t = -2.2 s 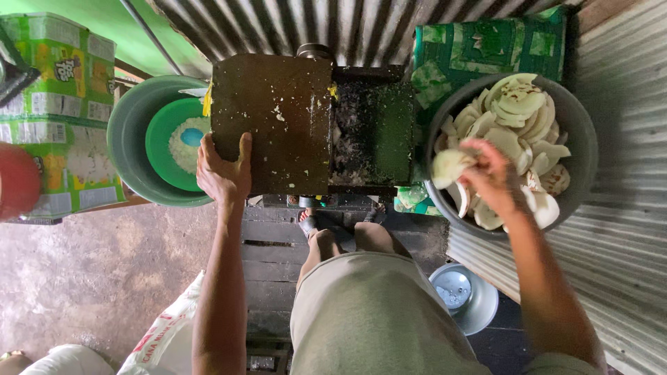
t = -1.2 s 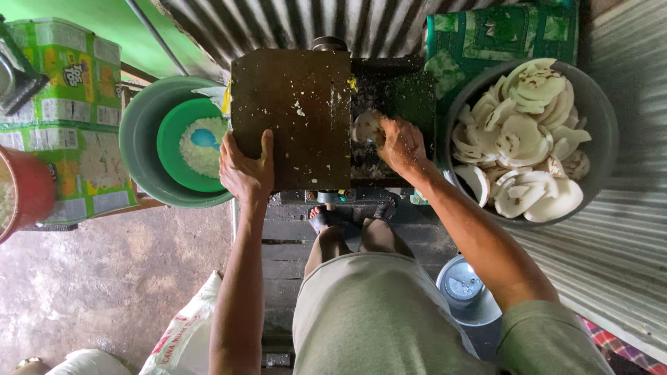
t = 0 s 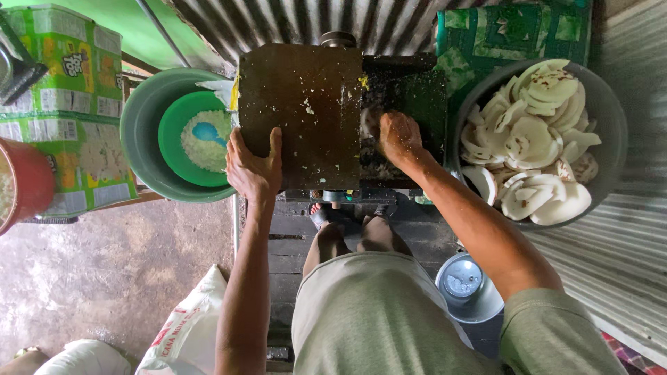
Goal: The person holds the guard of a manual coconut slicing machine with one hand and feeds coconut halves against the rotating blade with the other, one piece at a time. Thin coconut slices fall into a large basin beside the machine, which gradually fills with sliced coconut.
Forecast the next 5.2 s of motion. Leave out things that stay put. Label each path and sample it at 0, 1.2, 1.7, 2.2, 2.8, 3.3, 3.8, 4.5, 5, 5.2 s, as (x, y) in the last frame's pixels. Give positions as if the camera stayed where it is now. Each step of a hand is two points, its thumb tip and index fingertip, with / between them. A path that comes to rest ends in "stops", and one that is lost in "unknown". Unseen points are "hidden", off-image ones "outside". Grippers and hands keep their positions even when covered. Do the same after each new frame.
right hand: (383, 126)/(383, 129) (395, 123)/(384, 120) (389, 110)/(389, 115) (387, 111)/(389, 116) (388, 106)/(385, 108) (383, 127)/(383, 135) (382, 131)/(378, 124) (383, 128)/(376, 123) (385, 126)/(374, 119) (387, 120)/(374, 116)

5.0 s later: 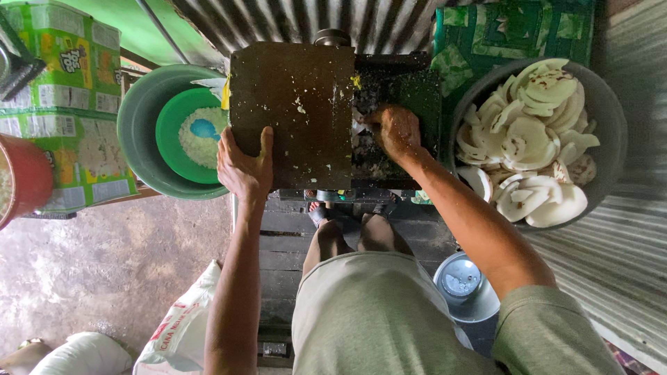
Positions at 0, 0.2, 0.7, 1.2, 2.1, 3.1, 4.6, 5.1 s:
curved white coconut piece: (475, 182) (475, 182) (475, 182) (475, 182) (475, 182) (482, 182) (394, 131) (386, 139)
right hand: (375, 127)/(364, 119) (377, 121)/(365, 116) (375, 107)/(374, 113) (375, 101)/(378, 110) (375, 119)/(372, 119) (485, 193)/(499, 175) (399, 137)/(397, 110) (398, 157)/(393, 118)

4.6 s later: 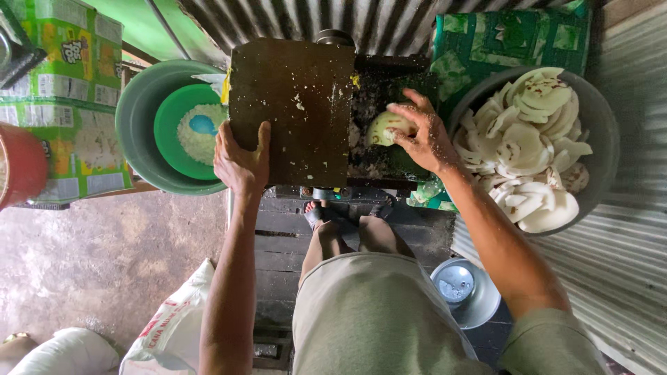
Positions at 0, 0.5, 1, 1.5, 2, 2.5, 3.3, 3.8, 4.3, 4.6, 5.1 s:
curved white coconut piece: (388, 129) (379, 137) (368, 138) (365, 138) (364, 135) (363, 131) (370, 107) (364, 106) (363, 131) stops
right hand: (392, 136)/(391, 108) (391, 156)/(387, 116) (379, 152)/(384, 124) (374, 153)/(377, 121) (382, 151)/(374, 118) (379, 148)/(376, 124) (385, 114)/(387, 105) (380, 112)/(380, 102) (376, 137)/(378, 128) (379, 133)/(375, 125) (373, 135)/(369, 120)

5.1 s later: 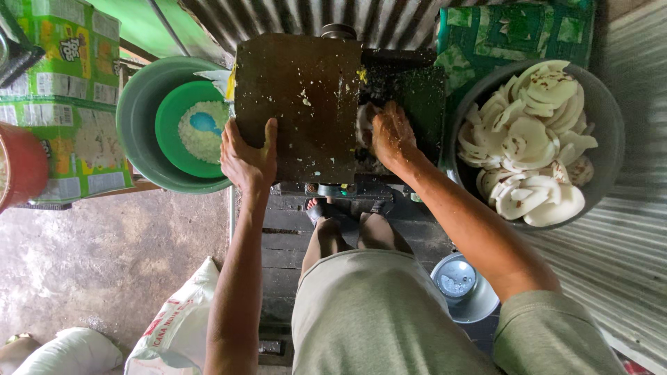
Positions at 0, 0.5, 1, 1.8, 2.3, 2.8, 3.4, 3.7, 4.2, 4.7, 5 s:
curved white coconut piece: (367, 125) (372, 128) (370, 127) (370, 125) (369, 123) (368, 128) (367, 133) (366, 133) (366, 133) (383, 118) (374, 122)
right hand: (380, 130)/(376, 115) (381, 138)/(384, 113) (393, 137)/(390, 126) (391, 130)/(390, 124) (379, 135)/(382, 117) (380, 129)/(385, 122) (376, 134)/(381, 130) (389, 130)/(386, 133) (372, 140)/(376, 130) (401, 117)/(392, 105) (384, 115)/(378, 105)

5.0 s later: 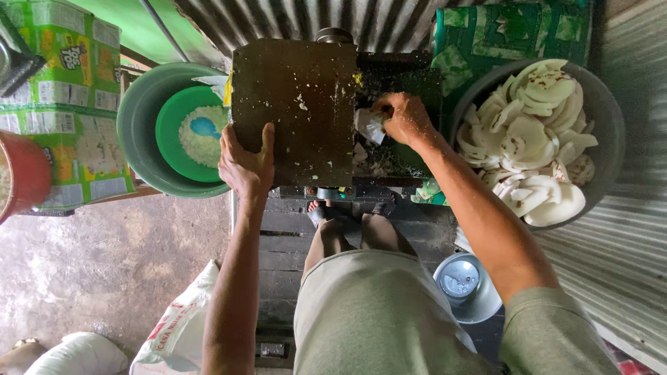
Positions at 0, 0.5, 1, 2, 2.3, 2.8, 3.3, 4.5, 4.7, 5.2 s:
right hand: (380, 117)/(373, 108) (379, 118)/(369, 110) (373, 117)/(371, 113) (373, 134)/(371, 124) (371, 133)/(370, 122) (371, 130)/(367, 121) (370, 130)/(367, 121) (378, 118)/(375, 122) (379, 117)/(379, 124) (378, 120)/(383, 124)

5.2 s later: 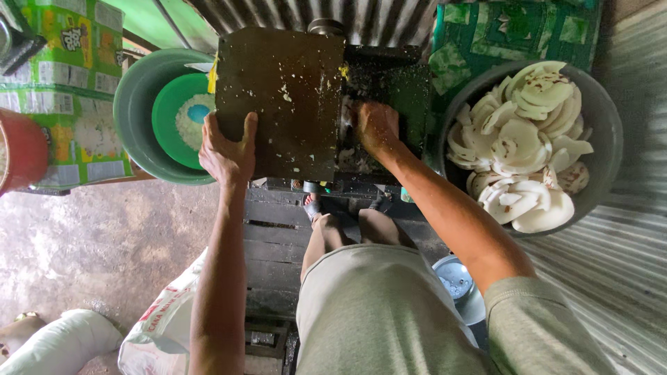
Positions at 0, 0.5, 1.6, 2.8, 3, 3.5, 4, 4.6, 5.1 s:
brown-speckled white coconut piece: hidden hidden (491, 101) (356, 125) (357, 125) (357, 124) (360, 122) (358, 121) (355, 119)
right hand: (362, 116)/(366, 120) (364, 114)/(366, 122) (518, 122)/(523, 92) (371, 134)/(369, 129) (370, 137)/(370, 130) (373, 141)/(370, 125) (374, 143)/(374, 121) (370, 138)/(371, 130) (370, 137)/(369, 130)

